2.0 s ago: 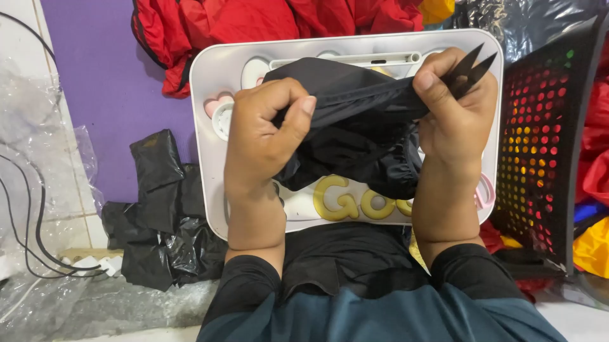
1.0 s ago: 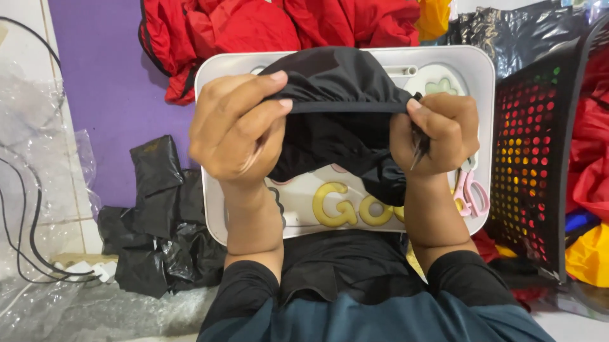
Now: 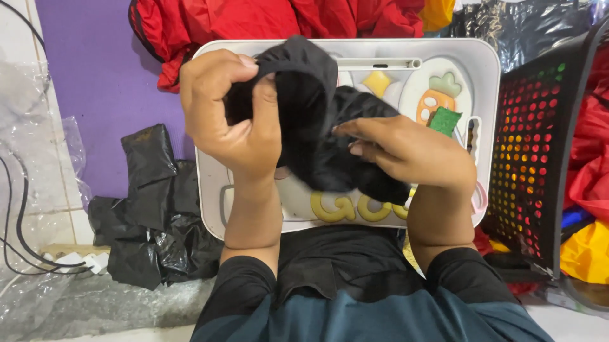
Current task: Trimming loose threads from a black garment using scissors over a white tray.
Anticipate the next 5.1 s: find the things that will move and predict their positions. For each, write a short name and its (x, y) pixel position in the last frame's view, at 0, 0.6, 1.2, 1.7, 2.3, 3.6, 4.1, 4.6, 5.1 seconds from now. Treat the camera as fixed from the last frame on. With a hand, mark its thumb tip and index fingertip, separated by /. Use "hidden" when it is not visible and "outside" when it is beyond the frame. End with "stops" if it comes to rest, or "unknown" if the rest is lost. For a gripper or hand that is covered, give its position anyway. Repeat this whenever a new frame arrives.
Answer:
black garment with elastic edge: (319, 123) (355, 142) (359, 137) (364, 132) stops
black thread snips: hidden (437, 121) (452, 88) (450, 118) (464, 123) (429, 130) (452, 103) (469, 83) (466, 86)
left hand: (272, 72)/(254, 71) (337, 97)/(334, 85) (315, 83)/(314, 92) (303, 86)/(310, 86) (292, 98)/(293, 100) (339, 108)/(336, 103) (331, 94)/(332, 85) (301, 87)/(293, 116) (319, 116)/(303, 114)
right hand: (361, 152)/(342, 132) (395, 102)/(399, 92) (425, 67)/(425, 69) (444, 60)/(446, 83) (466, 65)/(463, 90) (389, 104)/(400, 98) (414, 86)/(419, 93) (439, 78)/(442, 79) (432, 79)/(437, 81)

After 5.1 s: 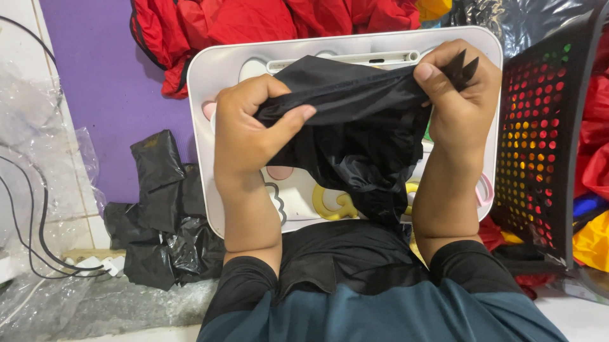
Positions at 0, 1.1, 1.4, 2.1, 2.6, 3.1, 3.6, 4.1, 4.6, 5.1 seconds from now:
black garment with elastic edge: (354, 128) (346, 124) (345, 124) (351, 125) (354, 124) (347, 124) (338, 121) (328, 113) (349, 119) (340, 126)
black thread snips: (457, 74) (440, 119) (431, 123) (399, 139) (409, 143) (410, 136) (426, 136) (419, 128) (432, 123) (450, 97)
left hand: (305, 113)/(289, 113) (275, 97)/(263, 111) (285, 99)/(273, 111) (316, 99)/(313, 105) (322, 97)/(322, 106) (301, 87)/(302, 99) (253, 95)/(250, 107) (213, 97)/(216, 115) (322, 108)/(314, 93) (274, 85)/(279, 101)
right hand: (421, 69)/(426, 71) (423, 68)/(430, 91) (414, 74)/(419, 91) (379, 84)/(390, 101) (396, 88)/(402, 100) (391, 79)/(393, 87) (415, 77)/(415, 93) (408, 80)/(411, 89) (403, 81)/(407, 78) (409, 70)/(420, 77)

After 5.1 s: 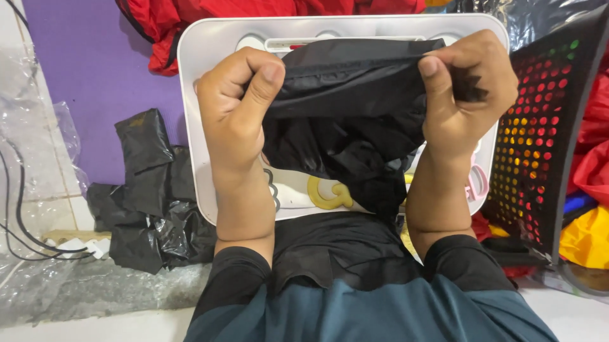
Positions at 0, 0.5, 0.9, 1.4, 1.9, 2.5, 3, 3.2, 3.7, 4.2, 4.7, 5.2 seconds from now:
black garment with elastic edge: (347, 116) (352, 115) (353, 117) (359, 114) (359, 112) (360, 114) (356, 109) (358, 112) (350, 120) (352, 123) (367, 118) (362, 112)
black thread snips: (467, 88) (449, 96) (418, 112) (426, 118) (439, 136) (459, 151) (457, 139) (459, 132) (482, 82) (449, 93) (424, 137) (460, 139)
left hand: (279, 68)/(283, 86) (324, 87)/(312, 76) (333, 93)/(328, 89) (336, 105)/(333, 86) (321, 85)/(314, 98) (314, 93)/(305, 113) (272, 89)/(261, 113) (301, 85)/(294, 99) (276, 72)/(280, 93) (312, 97)/(310, 89) (351, 96)/(356, 89) (300, 92)/(294, 111)
right hand: (424, 56)/(435, 64) (402, 67)/(409, 61) (363, 77)/(394, 52) (397, 88)/(409, 83) (419, 74)/(429, 95) (455, 80)/(458, 105) (464, 75)/(465, 95) (459, 77)/(461, 86) (440, 55)/(448, 64) (408, 68)/(410, 61) (402, 78)/(411, 88) (459, 65)/(459, 94)

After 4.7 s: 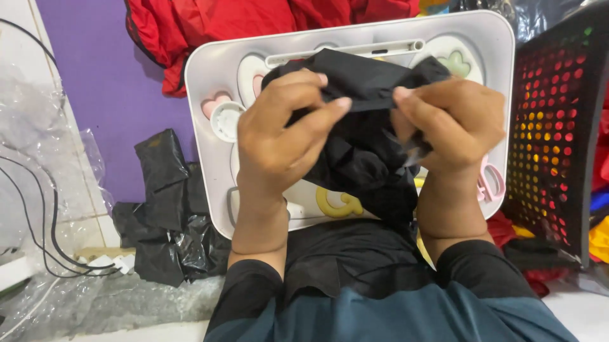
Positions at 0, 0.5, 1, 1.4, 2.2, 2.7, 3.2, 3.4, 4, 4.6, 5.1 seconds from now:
black garment with elastic edge: (360, 131) (355, 125) (345, 121) (349, 124) (345, 131) (348, 117) (308, 121) (326, 138) (350, 122) (344, 126) (342, 125)
black thread snips: (418, 146) (455, 147) (474, 145) (433, 145) (424, 114) (474, 101) (329, 171) (425, 119) (447, 149) (441, 145) (448, 158)
left hand: (341, 112)/(345, 106) (293, 110)/(287, 130) (242, 118)/(235, 130) (273, 101)/(259, 102) (296, 98)/(296, 115) (282, 81)/(272, 70) (262, 89)/(254, 73) (310, 115)/(313, 100) (312, 112)/(303, 129) (326, 115)/(318, 135) (300, 106)/(294, 134)
right hand: (393, 90)/(402, 99) (449, 75)/(450, 103) (469, 73)/(470, 95) (412, 79)/(421, 95) (377, 100)/(382, 95) (441, 68)/(438, 49) (349, 169)/(311, 158) (380, 104)/(388, 92) (428, 72)/(438, 98) (387, 114)/(414, 95) (426, 90)/(440, 112)

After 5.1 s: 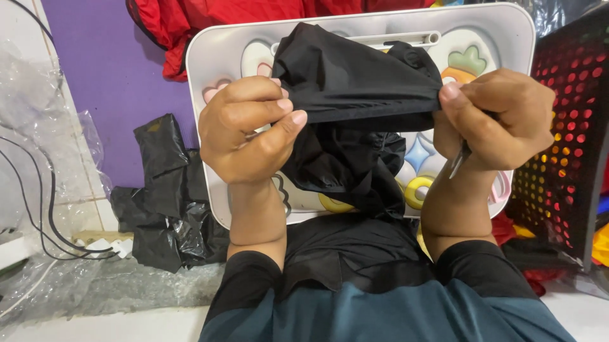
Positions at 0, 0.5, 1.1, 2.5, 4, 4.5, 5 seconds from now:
black thread snips: (462, 155) (497, 97) (516, 68) (465, 126) (458, 119) (443, 129) (505, 90)
left hand: (306, 95)/(298, 125) (339, 99)/(330, 96) (304, 85)/(303, 101) (315, 95)/(305, 115) (311, 82)/(310, 87) (320, 93)/(316, 95) (299, 66)/(303, 71)
right hand: (441, 81)/(456, 105) (447, 93)/(455, 88) (466, 70)/(474, 69) (451, 70)/(451, 91) (422, 87)/(431, 83) (413, 86)/(417, 88) (458, 71)/(467, 74)

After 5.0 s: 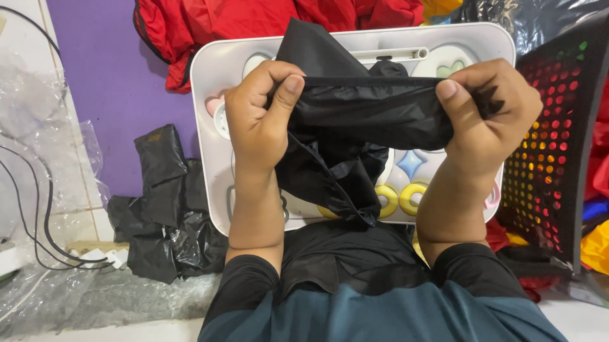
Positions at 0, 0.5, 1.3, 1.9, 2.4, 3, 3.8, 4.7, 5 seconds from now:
black garment with elastic edge: (343, 118) (341, 120) (338, 122) (344, 109) (341, 98) (340, 98) (344, 97) (357, 93) (356, 93)
black thread snips: (487, 103) (480, 99) (452, 120) (451, 134) (471, 142) (468, 143) (394, 160) (467, 141) (458, 145)
left hand: (300, 77)/(304, 83) (291, 80)/(298, 87) (343, 103)/(333, 95) (322, 90)/(319, 101) (301, 95)/(294, 114) (304, 93)/(308, 100) (353, 111)/(346, 114) (312, 94)/(303, 119) (318, 98)/(309, 115)
right hand: (445, 85)/(453, 88) (440, 90)/(447, 89) (383, 99)/(425, 72) (426, 82)/(442, 97) (448, 84)/(468, 104) (443, 86)/(464, 109) (359, 116)/(375, 113) (453, 76)/(457, 92) (440, 81)/(448, 98)

